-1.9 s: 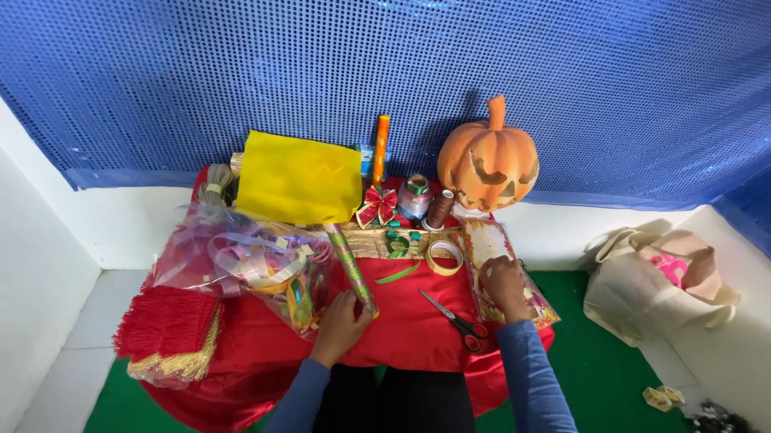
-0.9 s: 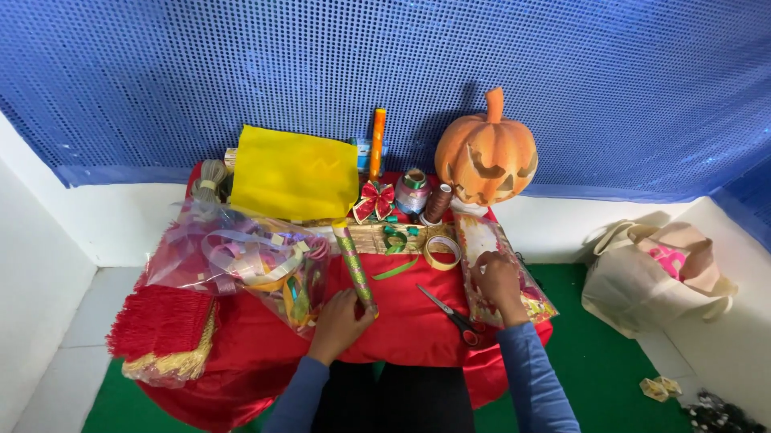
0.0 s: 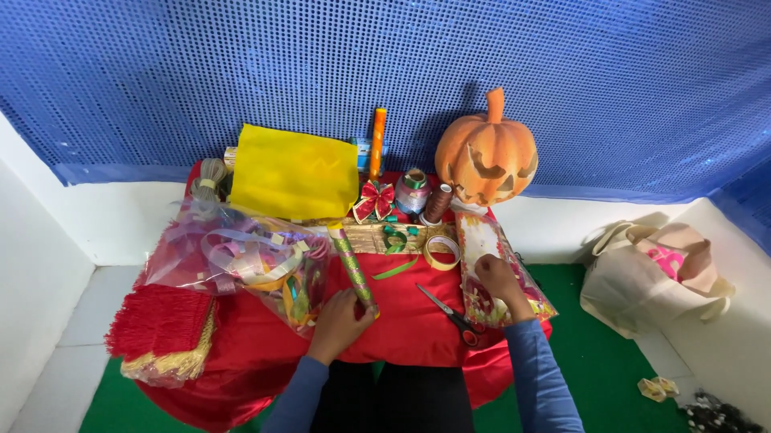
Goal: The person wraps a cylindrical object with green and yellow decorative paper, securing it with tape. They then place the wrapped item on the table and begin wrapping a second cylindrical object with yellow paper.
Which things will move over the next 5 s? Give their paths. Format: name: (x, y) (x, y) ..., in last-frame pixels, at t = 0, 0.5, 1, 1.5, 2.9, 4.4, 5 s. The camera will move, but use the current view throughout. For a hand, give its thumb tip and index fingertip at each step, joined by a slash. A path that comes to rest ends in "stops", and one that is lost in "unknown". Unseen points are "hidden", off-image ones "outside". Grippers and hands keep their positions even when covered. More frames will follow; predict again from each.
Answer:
small piece of tape: (458, 274) (444, 277) (385, 310) (378, 309) (376, 309) hidden hidden
right hand: (479, 265)/(478, 269) (452, 273)/(447, 271) (390, 303)/(388, 305) (383, 311)/(383, 309) (381, 309)/(386, 309) (389, 303)/(389, 297) (378, 313)/(378, 304)

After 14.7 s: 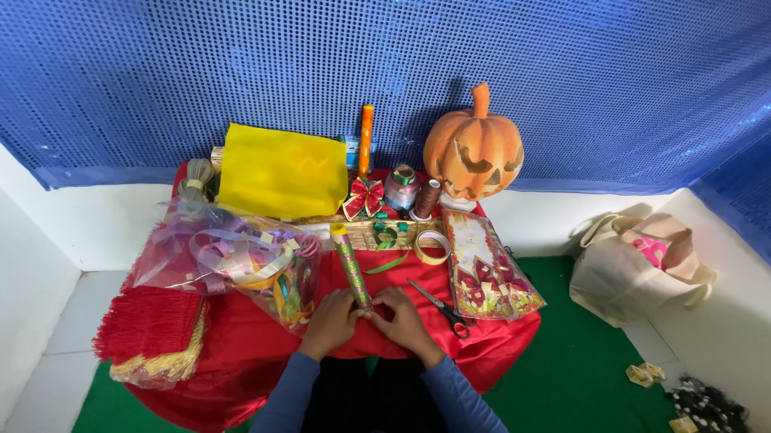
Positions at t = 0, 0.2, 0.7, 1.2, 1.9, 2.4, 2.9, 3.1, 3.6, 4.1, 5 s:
yellow tube wrapped in green patterned ribbon: (352, 271) (352, 271) (350, 270) (350, 270) (347, 271) (336, 269) (340, 271) (337, 273) (345, 277) (341, 279) (337, 283)
left hand: (363, 310)/(361, 296) (365, 312)/(362, 296) (363, 313)/(362, 297) (363, 312)/(362, 297) (364, 312)/(360, 300) (365, 305)/(359, 301) (371, 305)/(360, 308) (371, 308)/(367, 307) (368, 310)/(360, 305) (374, 310)/(374, 282) (371, 309)/(369, 298)
right hand: (366, 315)/(369, 305) (367, 314)/(369, 305) (370, 311)/(369, 304) (371, 310)/(370, 304) (370, 309)/(369, 303) (365, 315)/(370, 291) (370, 309)/(376, 298) (374, 306)/(379, 294) (388, 301)/(390, 294) (379, 309)/(380, 301) (370, 312)/(374, 307)

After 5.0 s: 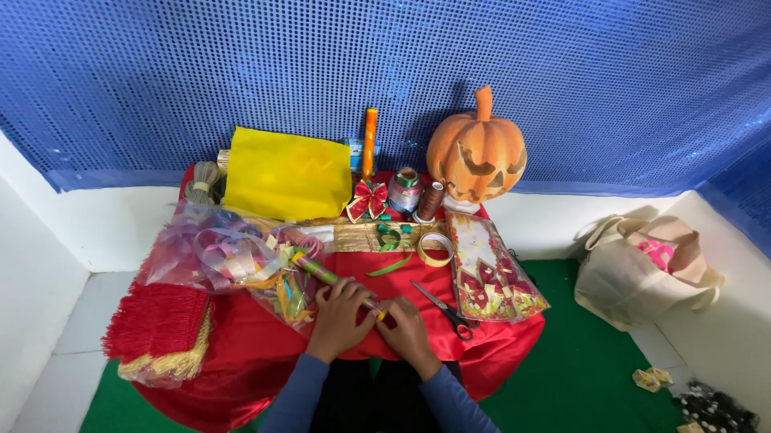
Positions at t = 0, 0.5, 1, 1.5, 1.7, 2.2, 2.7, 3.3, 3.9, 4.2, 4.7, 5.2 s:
yellow tube wrapped in green patterned ribbon: (341, 285) (340, 286) (340, 287) (340, 286) (340, 286) (340, 286) (339, 286) (356, 275) (373, 277) (367, 284) (352, 287) (352, 285)
left hand: (375, 311)/(373, 300) (373, 312)/(371, 304) (374, 311)/(369, 305) (375, 313)/(369, 304) (374, 311)/(370, 304) (375, 312)/(368, 306) (367, 311)/(366, 305) (373, 311)/(362, 270) (361, 307)/(361, 287) (361, 296)/(355, 295) (346, 290)/(337, 287) (349, 294)/(338, 284)
right hand: (374, 314)/(378, 309) (372, 317)/(380, 313) (374, 318)/(377, 310) (373, 318)/(376, 307) (373, 318)/(381, 305) (371, 318)/(377, 309) (373, 319)/(378, 310) (395, 290)/(398, 287) (423, 283)/(423, 285) (419, 290)/(417, 294) (393, 320)/(394, 296) (382, 324)/(378, 322)

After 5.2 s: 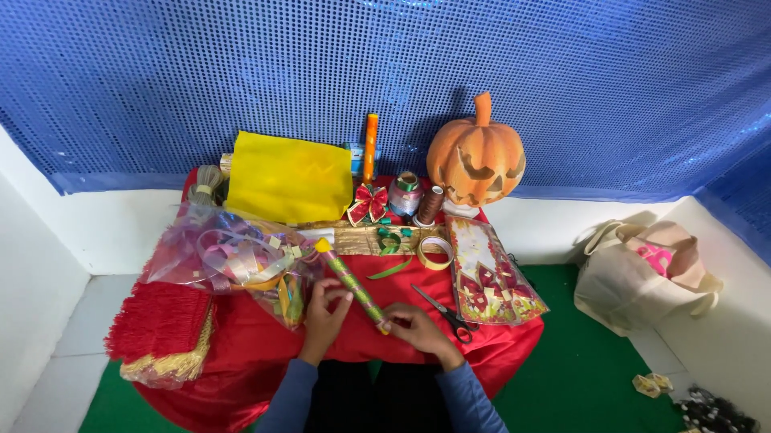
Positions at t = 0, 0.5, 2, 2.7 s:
left hand: (349, 296)/(339, 286) (350, 296)/(344, 286) (356, 295)/(341, 287) (366, 299)/(350, 290)
right hand: (382, 325)/(378, 324) (379, 326)/(373, 324) (382, 318)/(376, 316) (339, 268)/(337, 254)

